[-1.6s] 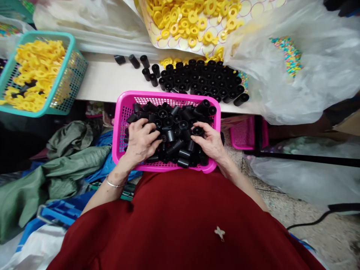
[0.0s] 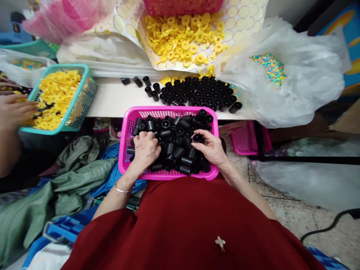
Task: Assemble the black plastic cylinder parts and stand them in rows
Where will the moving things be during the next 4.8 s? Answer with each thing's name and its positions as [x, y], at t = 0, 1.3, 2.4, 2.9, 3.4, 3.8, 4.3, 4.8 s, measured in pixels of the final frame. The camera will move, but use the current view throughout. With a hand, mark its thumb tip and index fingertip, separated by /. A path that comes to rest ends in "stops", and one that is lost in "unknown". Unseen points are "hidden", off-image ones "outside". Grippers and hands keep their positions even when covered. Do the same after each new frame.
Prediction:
black plastic cylinder: hidden [152, 143] [186, 143] [145, 110] [145, 98] stops
black round plastic part: [198, 138] [200, 138] [190, 144] hidden hidden hidden hidden hidden
left hand: [158, 145]/[157, 148] [156, 147]/[154, 140] [188, 144]/[187, 136] [149, 114]/[141, 106] [144, 97]/[139, 91] [162, 139]/[162, 139] [162, 143]/[161, 142] [171, 143]/[171, 139]
right hand: [192, 144]/[194, 133] [194, 143]/[195, 132] [183, 150]/[186, 126] [198, 142]/[198, 135] [196, 147]/[194, 141] [173, 135]/[172, 137] [171, 136]/[169, 137] [181, 135]/[180, 130]

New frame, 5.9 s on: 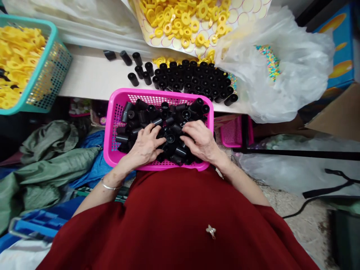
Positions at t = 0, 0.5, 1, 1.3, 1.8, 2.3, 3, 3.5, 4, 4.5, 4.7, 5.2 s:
left hand: [159, 148]/[163, 142] [144, 141]/[149, 140] [136, 137]/[138, 137] [159, 137]/[161, 137] [155, 133]/[157, 125] [138, 137]/[151, 130] [142, 140]/[153, 133] [146, 141]/[154, 133] [133, 143]/[132, 136] [146, 155]/[141, 138] [145, 140]/[141, 129] [159, 130]/[168, 122]
right hand: [181, 138]/[177, 134] [192, 148]/[192, 154] [189, 138]/[186, 138] [189, 136]/[186, 136] [195, 136]/[194, 137] [168, 124]/[167, 128] [157, 123]/[157, 124] [163, 136]/[162, 130] [193, 131]/[196, 116] [190, 146]/[188, 129] [167, 140]/[162, 126] [177, 144]/[177, 138]

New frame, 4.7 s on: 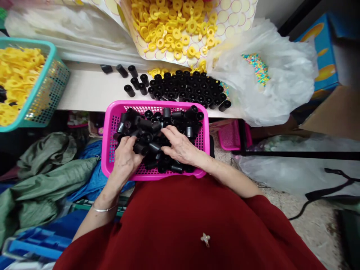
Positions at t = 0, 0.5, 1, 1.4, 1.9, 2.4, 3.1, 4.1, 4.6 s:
left hand: [143, 149]/[139, 138] [156, 139]/[165, 130] [168, 127]/[170, 131] [176, 130]/[177, 127] [170, 135]/[169, 136] [161, 131]/[160, 125] [155, 128]/[154, 124] [178, 167]/[178, 163] [170, 167]/[179, 163]
right hand: [165, 148]/[159, 135] [175, 151]/[175, 145] [183, 160]/[183, 154] [192, 148]/[190, 147] [202, 141]/[198, 142] [203, 143]/[200, 144] [182, 147]/[173, 145] [193, 155]/[188, 155] [196, 167]/[197, 165]

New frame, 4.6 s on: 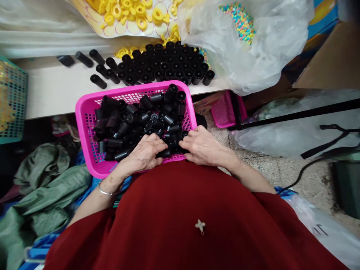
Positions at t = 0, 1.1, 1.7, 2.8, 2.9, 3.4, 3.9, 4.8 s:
pink basket of black cylinders: [137, 127] [137, 127] [137, 127] [137, 127] [137, 127] [137, 127] [137, 127] [137, 138]
left hand: [160, 157]/[168, 151] [132, 129]/[128, 120] [140, 128]/[137, 118] [161, 153]/[159, 146] [161, 150]/[159, 143] [171, 130]/[174, 133] [156, 132]/[154, 135] [99, 146]/[98, 147]
right hand: [185, 151]/[186, 149] [175, 121]/[172, 119] [176, 146]/[178, 150] [179, 132]/[176, 132] [181, 136]/[182, 138] [181, 153]/[181, 155] [190, 142]/[185, 142] [187, 121]/[187, 120]

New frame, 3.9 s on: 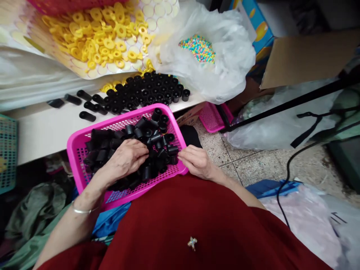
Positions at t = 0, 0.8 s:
pink basket of black cylinders: [128, 154] [131, 163]
left hand: [147, 154]/[146, 156] [93, 179]/[93, 179]
right hand: [180, 158]/[175, 158] [172, 140]/[171, 138]

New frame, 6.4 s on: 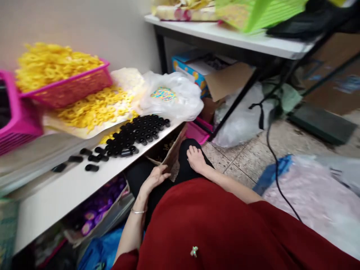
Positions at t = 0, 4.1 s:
green basket with pink and yellow bits: [260, 13] [204, 45]
right hand: [188, 159]/[187, 154] [245, 73]/[242, 66]

